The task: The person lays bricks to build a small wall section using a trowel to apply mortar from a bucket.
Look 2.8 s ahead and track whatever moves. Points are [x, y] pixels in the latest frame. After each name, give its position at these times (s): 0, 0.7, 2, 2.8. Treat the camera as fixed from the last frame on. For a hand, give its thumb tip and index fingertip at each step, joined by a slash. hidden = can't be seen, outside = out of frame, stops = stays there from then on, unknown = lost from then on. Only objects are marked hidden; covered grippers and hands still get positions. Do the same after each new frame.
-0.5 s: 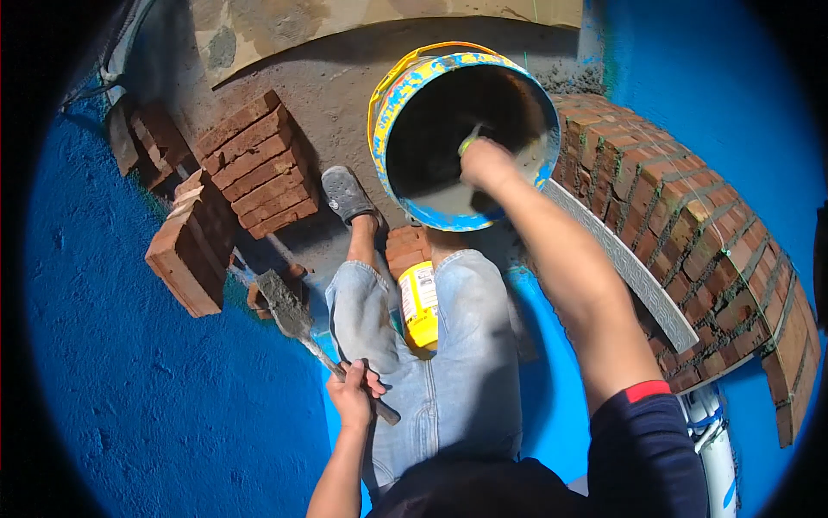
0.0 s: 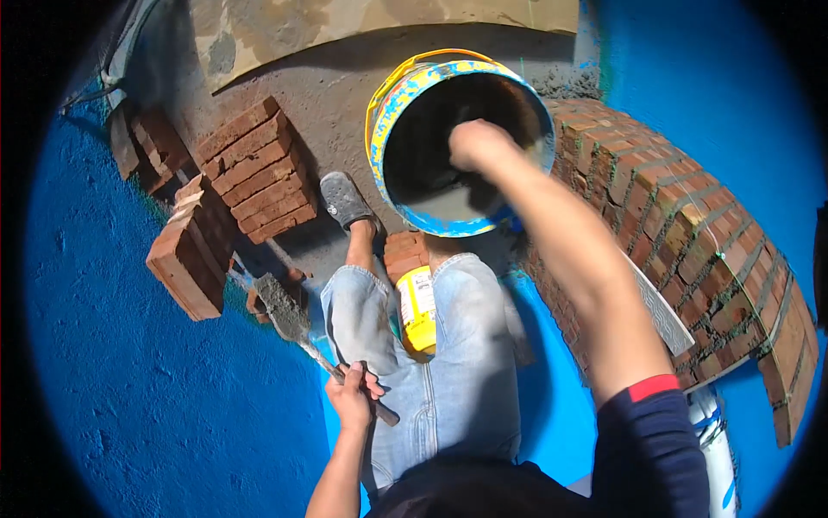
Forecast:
trowel with yellow-green handle: [458, 153] [498, 185] [492, 177] [506, 159]
left hand: [355, 362]/[362, 372] [355, 365]/[367, 377] [369, 363]/[375, 377] [370, 368]/[376, 382]
right hand: [474, 163]/[473, 160] [495, 210]/[501, 216] [484, 165]/[504, 179] [501, 132]/[504, 160]

